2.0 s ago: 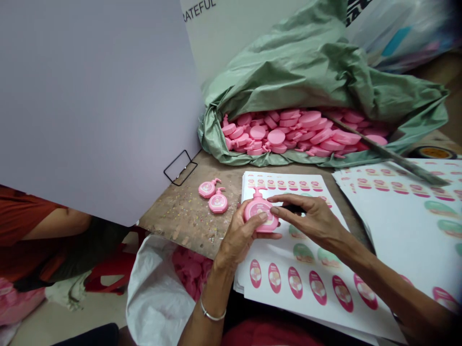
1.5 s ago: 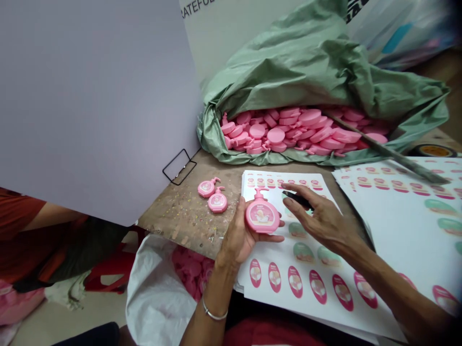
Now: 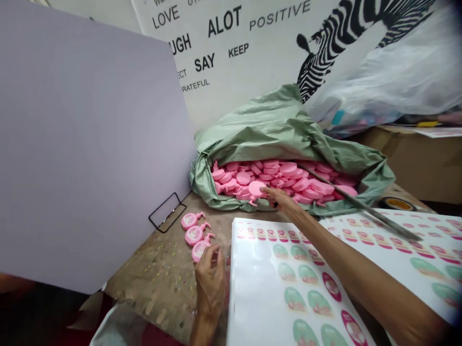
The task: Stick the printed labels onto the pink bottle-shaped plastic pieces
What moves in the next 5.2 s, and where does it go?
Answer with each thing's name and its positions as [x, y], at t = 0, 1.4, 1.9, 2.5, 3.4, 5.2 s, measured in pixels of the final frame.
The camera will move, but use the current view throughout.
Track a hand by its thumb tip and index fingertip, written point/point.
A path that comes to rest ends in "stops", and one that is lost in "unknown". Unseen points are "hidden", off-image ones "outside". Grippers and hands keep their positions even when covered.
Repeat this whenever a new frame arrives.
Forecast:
black tweezers: hidden outside [458, 295] [291, 309] [294, 320] [282, 282]
printed label sheet: [292, 288] outside [419, 306] stops
pink bottle-shaped piece: [201, 251] [183, 243] stops
pink bottle-shaped piece: hidden [260, 305] [251, 296] [247, 321] [252, 319] [257, 315]
left hand: [224, 248]/[225, 246] [269, 291]/[260, 279] [254, 279]/[254, 275] [250, 298]/[251, 295] [227, 286]/[251, 285] [275, 330]/[261, 294]

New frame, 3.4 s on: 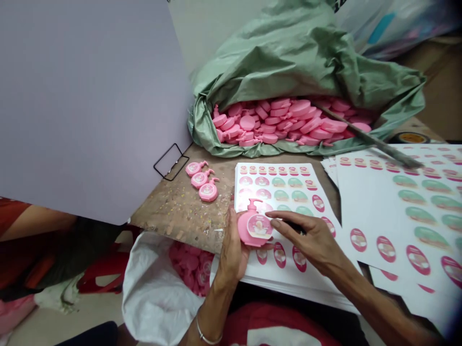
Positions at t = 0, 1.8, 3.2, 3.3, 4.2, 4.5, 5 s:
black tweezers: [290, 225] [282, 203] [265, 216] [263, 219] [264, 220] [283, 211] [281, 203]
pink bottle-shaped piece: [254, 228] [259, 224] [206, 186] stops
pink bottle-shaped piece: hidden hidden [242, 202] [240, 202] [241, 202] [240, 199] [253, 208]
left hand: [233, 208]/[253, 209] [274, 230]/[263, 213] [247, 193]/[246, 192] [247, 193]/[247, 192] [249, 196]/[247, 194] [249, 193]/[246, 189] [236, 189]/[257, 192]
right hand: [274, 220]/[269, 214] [259, 220]/[270, 191] [260, 216]/[262, 218] [259, 217]/[261, 220] [255, 220]/[262, 220] [264, 211]/[267, 209] [265, 202]/[260, 197]

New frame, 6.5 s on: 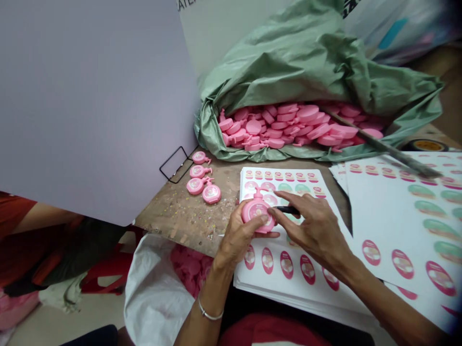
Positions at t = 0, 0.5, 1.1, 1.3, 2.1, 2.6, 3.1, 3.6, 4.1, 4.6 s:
black tweezers: [287, 210] [295, 195] [305, 178] [290, 195] [294, 211] [291, 213] [299, 206] stops
pink bottle-shaped piece: [258, 215] [230, 209] [214, 200] stops
pink bottle-shaped piece: hidden hidden [275, 191] [254, 206] [253, 209] [251, 209] [265, 213] stops
left hand: [271, 214]/[265, 202] [235, 198]/[232, 200] [281, 203]/[269, 180] [267, 201]/[259, 190] [258, 200]/[259, 199] [256, 198]/[256, 197] [247, 192]/[267, 195] [246, 193]/[269, 194] [247, 193]/[270, 196] [245, 192]/[272, 196]
right hand: [275, 207]/[276, 192] [319, 159]/[326, 148] [291, 170]/[300, 182] [277, 194]/[278, 195] [286, 210]/[288, 214] [280, 214]/[288, 215] [278, 206]/[272, 198] stops

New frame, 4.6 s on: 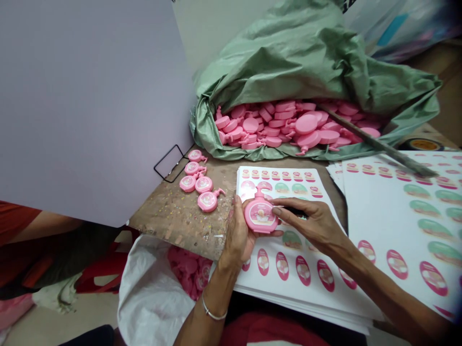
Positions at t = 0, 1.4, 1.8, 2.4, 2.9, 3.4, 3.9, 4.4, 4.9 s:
black tweezers: [293, 211] hidden hidden [282, 236] [269, 209] [267, 212] [272, 215] [285, 203] [282, 208]
pink bottle-shaped piece: [261, 215] [201, 206] [199, 210] stops
pink bottle-shaped piece: hidden hidden hidden [254, 211] [233, 206] [243, 192] [242, 192] [254, 209] [254, 210]
left hand: [239, 193]/[266, 197] [212, 196]/[205, 191] [232, 205]/[229, 200] [252, 200]/[256, 198] [238, 194]/[238, 193] [248, 185]/[248, 185] [249, 184]/[248, 183] [237, 188]/[262, 194] [237, 189]/[261, 195]
right hand: [272, 210]/[268, 203] [329, 146]/[336, 139] [327, 139]/[329, 131] [278, 224]/[272, 205] [265, 207]/[265, 209] [260, 209]/[263, 213] [260, 213]/[263, 207] [269, 204]/[264, 199] [270, 210]/[267, 204]

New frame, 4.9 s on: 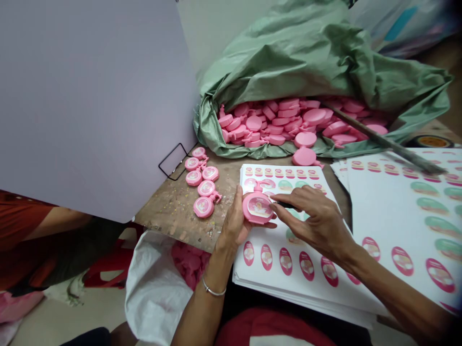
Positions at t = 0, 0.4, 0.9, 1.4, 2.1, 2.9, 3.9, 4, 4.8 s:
black tweezers: [286, 204] [284, 205] [283, 206] [283, 205] [295, 186] [319, 153] [297, 185] [294, 188] [283, 193]
pink bottle-shaped piece: [204, 207] [204, 207] [204, 207] [204, 207] [204, 207] [191, 203] stops
pink bottle-shaped piece: [258, 207] [258, 207] [258, 208] [258, 207] [258, 207] [225, 205] [225, 215] stops
pink bottle-shaped piece: [305, 157] [305, 157] [305, 157] [305, 157] [305, 157] [302, 153] [267, 223] [264, 213] [260, 204]
left hand: [241, 186]/[265, 192] [239, 187]/[265, 190] [239, 187]/[265, 189] [238, 186]/[265, 190] [271, 211]/[268, 198] [220, 185]/[215, 180] [279, 215]/[276, 212] [276, 209]/[270, 204] [268, 195]/[265, 192]
right hand: [273, 205]/[270, 200] [274, 206]/[273, 200] [273, 206]/[272, 200] [271, 206]/[271, 199] [278, 195]/[283, 176] [302, 161]/[313, 161] [287, 187]/[283, 190] [287, 187]/[285, 188] [275, 193]/[282, 195]

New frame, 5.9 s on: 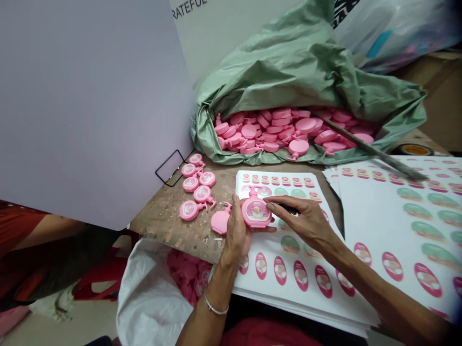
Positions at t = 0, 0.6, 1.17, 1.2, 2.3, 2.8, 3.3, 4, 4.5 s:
black tweezers: [287, 207] [284, 205] [279, 200] [281, 195] [266, 203] stops
pink bottle-shaped piece: [189, 210] [189, 210] [189, 210] [189, 210] [189, 210] [181, 200] [187, 203] [189, 202] hidden
pink bottle-shaped piece: [221, 222] [221, 222] [221, 222] [221, 222] [221, 222] [218, 201] [217, 191] [214, 170] [154, 269]
pink bottle-shaped piece: [256, 212] [255, 212] [254, 213] [254, 214] [202, 217] [202, 217] [191, 221] [226, 193] hidden
left hand: [239, 193]/[258, 197] [237, 193]/[257, 195] [264, 208]/[259, 202] [265, 211]/[259, 203] [179, 226]/[176, 218] [168, 204]/[168, 198] [175, 203]/[180, 202] [193, 204]/[186, 195] [149, 290]/[156, 285]
right hand: [267, 205]/[262, 201] [266, 205]/[262, 200] [266, 203]/[271, 189] [265, 202]/[274, 186] [239, 214]/[234, 202] [216, 212]/[212, 185] [200, 221]/[195, 208] [221, 172]/[214, 181] unknown

